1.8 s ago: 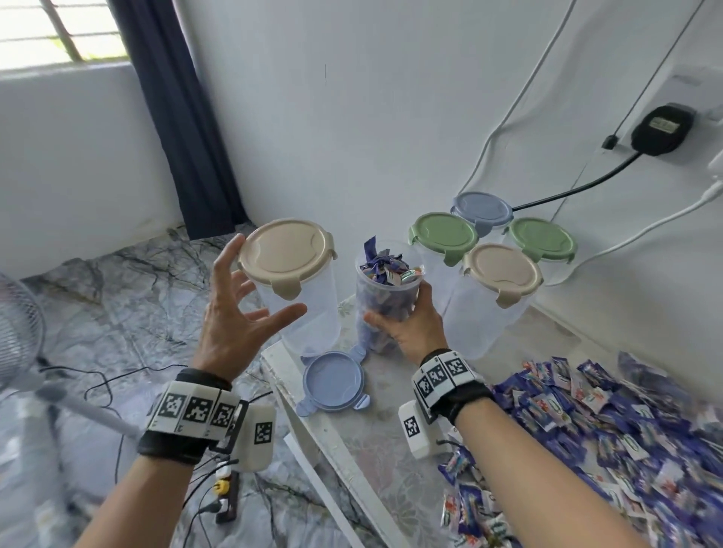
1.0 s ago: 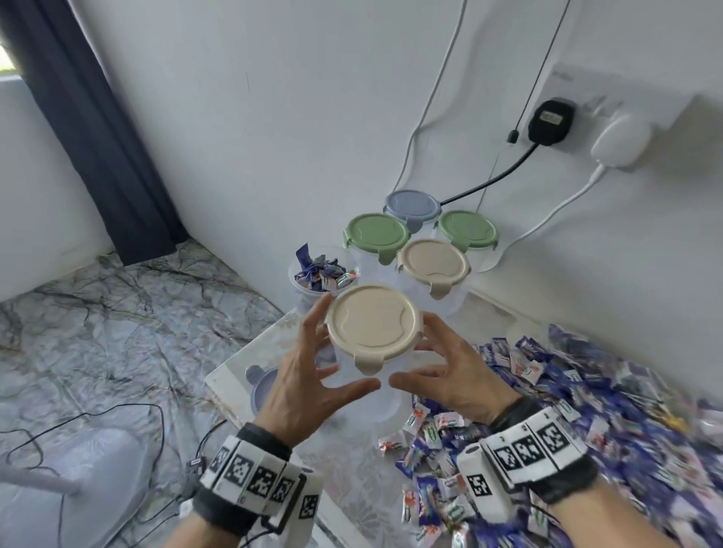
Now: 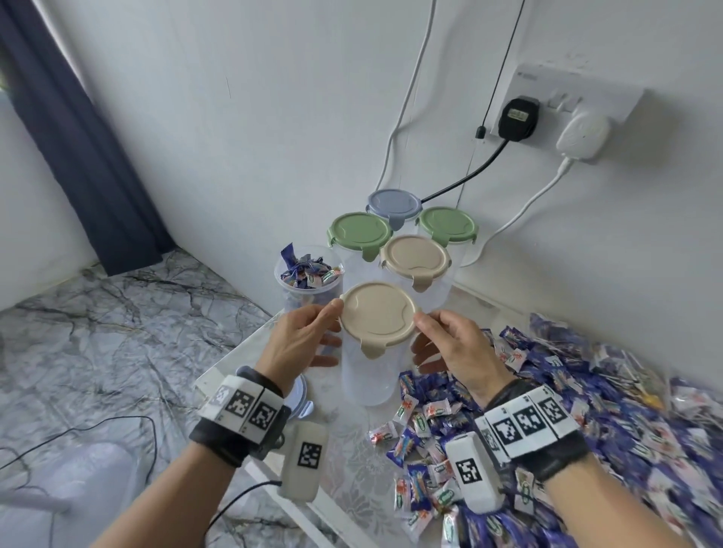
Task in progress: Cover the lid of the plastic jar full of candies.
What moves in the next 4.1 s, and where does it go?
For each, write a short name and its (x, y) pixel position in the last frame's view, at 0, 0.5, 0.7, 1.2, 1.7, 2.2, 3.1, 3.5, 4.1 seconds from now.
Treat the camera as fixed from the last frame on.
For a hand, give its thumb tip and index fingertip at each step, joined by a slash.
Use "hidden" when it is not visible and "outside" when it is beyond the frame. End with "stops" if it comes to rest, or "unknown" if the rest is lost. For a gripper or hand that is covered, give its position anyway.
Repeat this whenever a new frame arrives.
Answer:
beige clip-on lid: (377, 311) (381, 312) (385, 311) (384, 311) (384, 315) (382, 298) (268, 387) (266, 391) (272, 386)
left hand: (336, 300)/(343, 317) (344, 293)/(346, 308) (340, 302)/(347, 311) (345, 301)/(349, 315) (346, 299)/(349, 323) (319, 286)/(326, 300) (232, 372)/(236, 368) (237, 376)/(236, 376) (293, 397)/(294, 396)
right hand: (418, 314)/(414, 331) (412, 316)/(425, 321) (424, 309)/(429, 299) (424, 306)/(419, 320) (420, 305)/(420, 326) (441, 295)/(433, 304) (308, 395)/(303, 380) (303, 399)/(302, 389) (351, 427)/(346, 415)

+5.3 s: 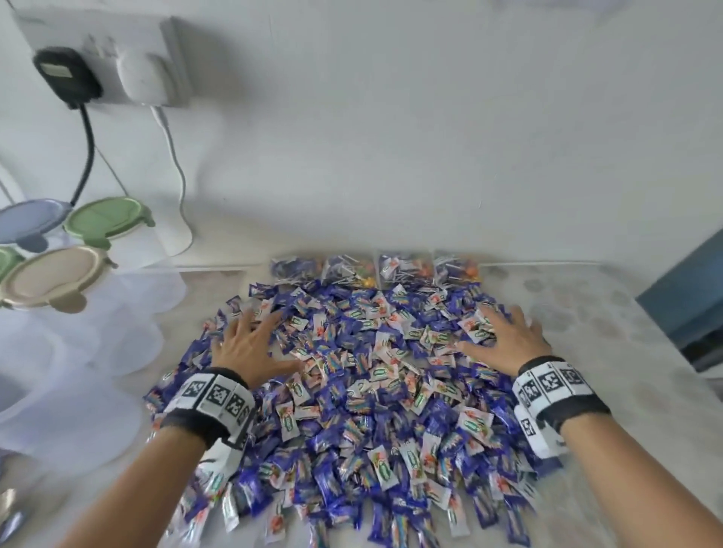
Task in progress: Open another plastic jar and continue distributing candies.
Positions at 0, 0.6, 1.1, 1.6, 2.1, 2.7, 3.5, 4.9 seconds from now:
handful of wrapped candies: hidden hidden hidden hidden (310, 334) (287, 320) (27, 324) (83, 436)
handful of wrapped candies: hidden hidden hidden hidden (418, 341) (402, 311) (218, 310) outside
left hand: (307, 366)/(281, 309) (290, 352)/(284, 319) (295, 344)/(294, 312) (347, 372)/(332, 314) (319, 344)/(322, 323) (295, 327)/(295, 316) (20, 345)/(27, 322) (34, 420)/outside
right hand: (455, 346)/(479, 304) (465, 349)/(453, 322) (451, 332)/(439, 311) (403, 373)/(403, 326) (426, 345)/(416, 327) (393, 321)/(388, 303) (211, 329)/(201, 311) outside

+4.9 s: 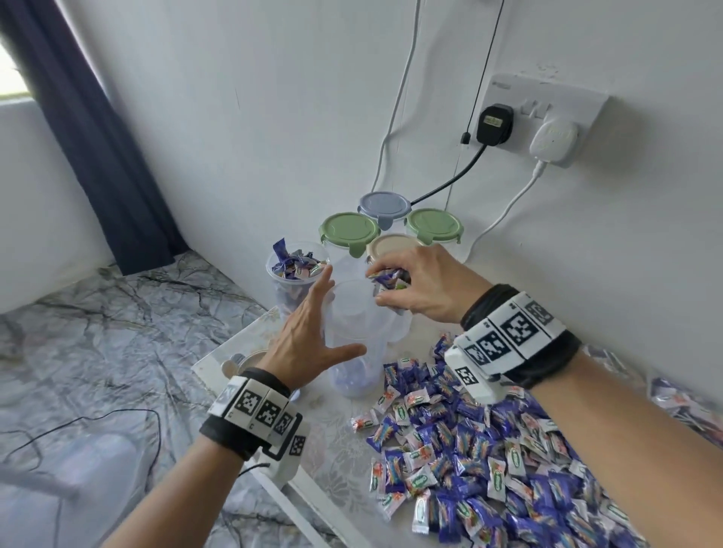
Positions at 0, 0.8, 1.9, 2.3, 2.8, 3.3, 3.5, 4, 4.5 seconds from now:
handful of wrapped candies: hidden hidden hidden hidden (472, 446) (472, 428) (473, 416) (471, 351) (362, 289)
handful of wrapped candies: hidden hidden hidden hidden (575, 514) (600, 503) (609, 488) (559, 395) (457, 317)
left hand: (369, 349)/(330, 267) (366, 349)/(329, 268) (486, 516)/(487, 417) (475, 515)/(490, 425) (475, 475)/(487, 438) (476, 448)/(484, 429) (477, 433)/(488, 417) (481, 373)/(493, 351) (377, 309)/(384, 286)
right hand: (377, 296)/(369, 277) (345, 312)/(340, 293) outside/(594, 462) outside/(565, 479) (591, 539)/(567, 479) (611, 520)/(591, 480) (614, 504)/(601, 469) (549, 405)/(541, 386) (455, 333)/(446, 320)

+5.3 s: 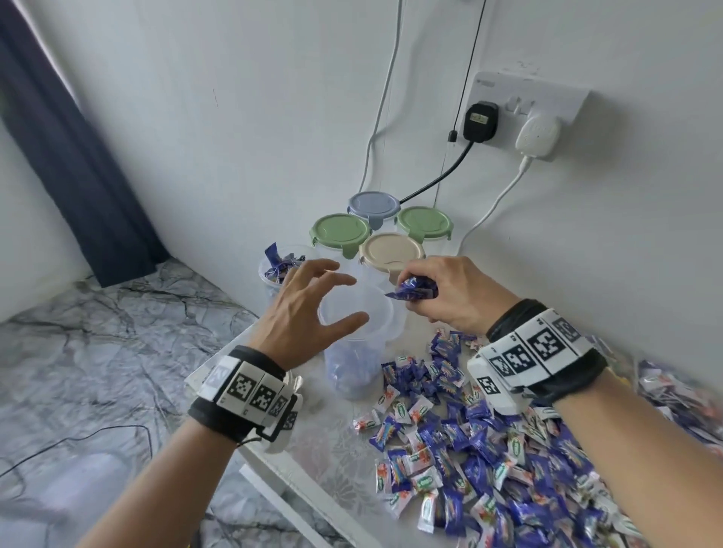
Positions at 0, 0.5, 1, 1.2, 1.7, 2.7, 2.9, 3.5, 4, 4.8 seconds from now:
handful of wrapped candies: (415, 289) (350, 298) (341, 322) hidden hidden hidden hidden hidden hidden hidden
handful of wrapped candies: hidden hidden hidden hidden hidden hidden hidden hidden (506, 410) (482, 345)
handful of wrapped candies: hidden hidden hidden hidden hidden hidden hidden hidden (610, 446) (587, 370)
left hand: (365, 316)/(353, 284) (359, 349)/(317, 268) (359, 348)/(318, 268) (360, 348)/(320, 268) (375, 345)/(356, 276) (506, 491)/(532, 409) (506, 493)/(542, 418) (511, 458)/(534, 421) (513, 435)/(514, 419) (495, 370)/(499, 357)
right hand: (410, 301)/(401, 292) (349, 308)/(341, 298) (354, 310)/(338, 301) (363, 301)/(341, 301) (399, 292)/(382, 290) (581, 494)/(597, 415) (567, 491)/(584, 412) (600, 464)/(592, 429) (634, 463)/(606, 433) (577, 379)/(570, 367)

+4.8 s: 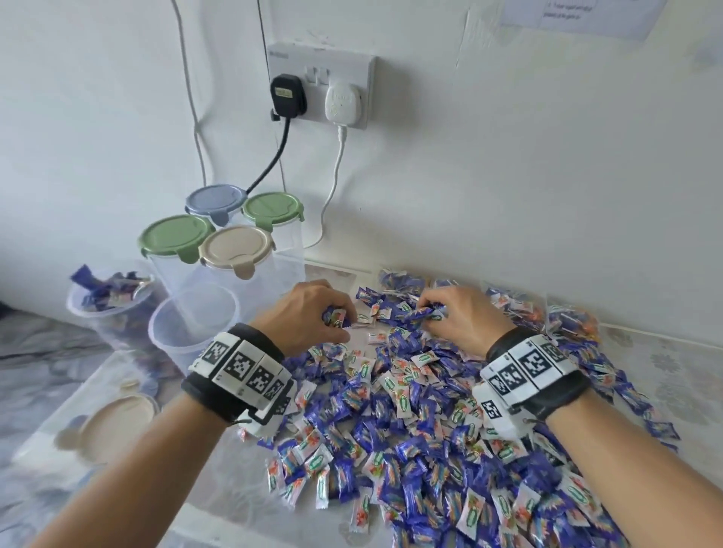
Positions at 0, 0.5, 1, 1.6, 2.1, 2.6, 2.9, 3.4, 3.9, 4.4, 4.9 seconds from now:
handful of wrapped candies: (336, 316) (205, 285) (206, 314) hidden hidden hidden hidden hidden hidden hidden hidden
handful of wrapped candies: (429, 312) (344, 297) (305, 301) (247, 281) (183, 311) (196, 334) (202, 335) hidden hidden hidden hidden
left hand: (351, 336)/(354, 323) (231, 304)/(229, 289) (222, 328)/(231, 316) (204, 345)/(180, 280) (209, 361)/(132, 280) (210, 360)/(139, 280) (215, 355)/(157, 277) (335, 352)/(328, 292) (391, 378)/(383, 326) (435, 368)/(440, 313) (435, 356)/(445, 325)
right hand: (422, 322)/(417, 313) (341, 306)/(334, 302) (307, 311)/(296, 304) (250, 291)/(238, 285) (191, 320)/(178, 310) (190, 328)/(172, 311) (215, 302)/(209, 295) (408, 331)/(406, 316) (492, 379)/(504, 336) (486, 370)/(498, 320) (501, 363)/(493, 339)

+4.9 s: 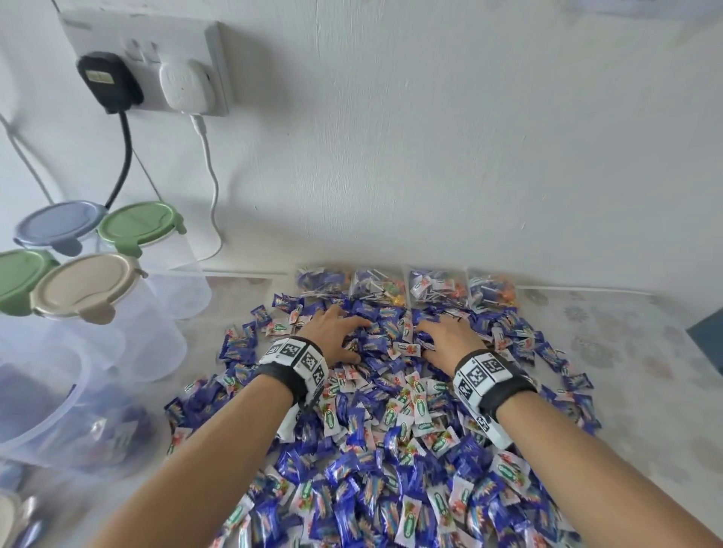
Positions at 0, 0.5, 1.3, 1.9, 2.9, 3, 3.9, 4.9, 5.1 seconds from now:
clear plastic jar: (59, 404) (59, 404) (59, 404) (59, 404) (59, 404) (59, 404) (46, 440) outside outside
handful of wrapped candies: hidden (345, 336) (252, 311) (25, 343) hidden hidden hidden hidden hidden
handful of wrapped candies: hidden (433, 333) (339, 301) (195, 316) (142, 333) (129, 332) (13, 395) hidden hidden
left hand: (360, 356)/(368, 320) (350, 342)/(356, 327) (269, 322)/(276, 294) (57, 354)/(62, 313) (28, 406)/(30, 354) (37, 427)/(5, 347) (75, 431)/(8, 378) (111, 400)/(67, 340) (213, 391)/(194, 327)
right hand: (427, 349)/(419, 325) (432, 339)/(426, 326) (336, 313)/(323, 301) (196, 332)/(176, 324) (142, 349)/(118, 344) (127, 350)/(106, 342) (18, 408)/outside (195, 338)/(193, 316) (281, 334)/(281, 315)

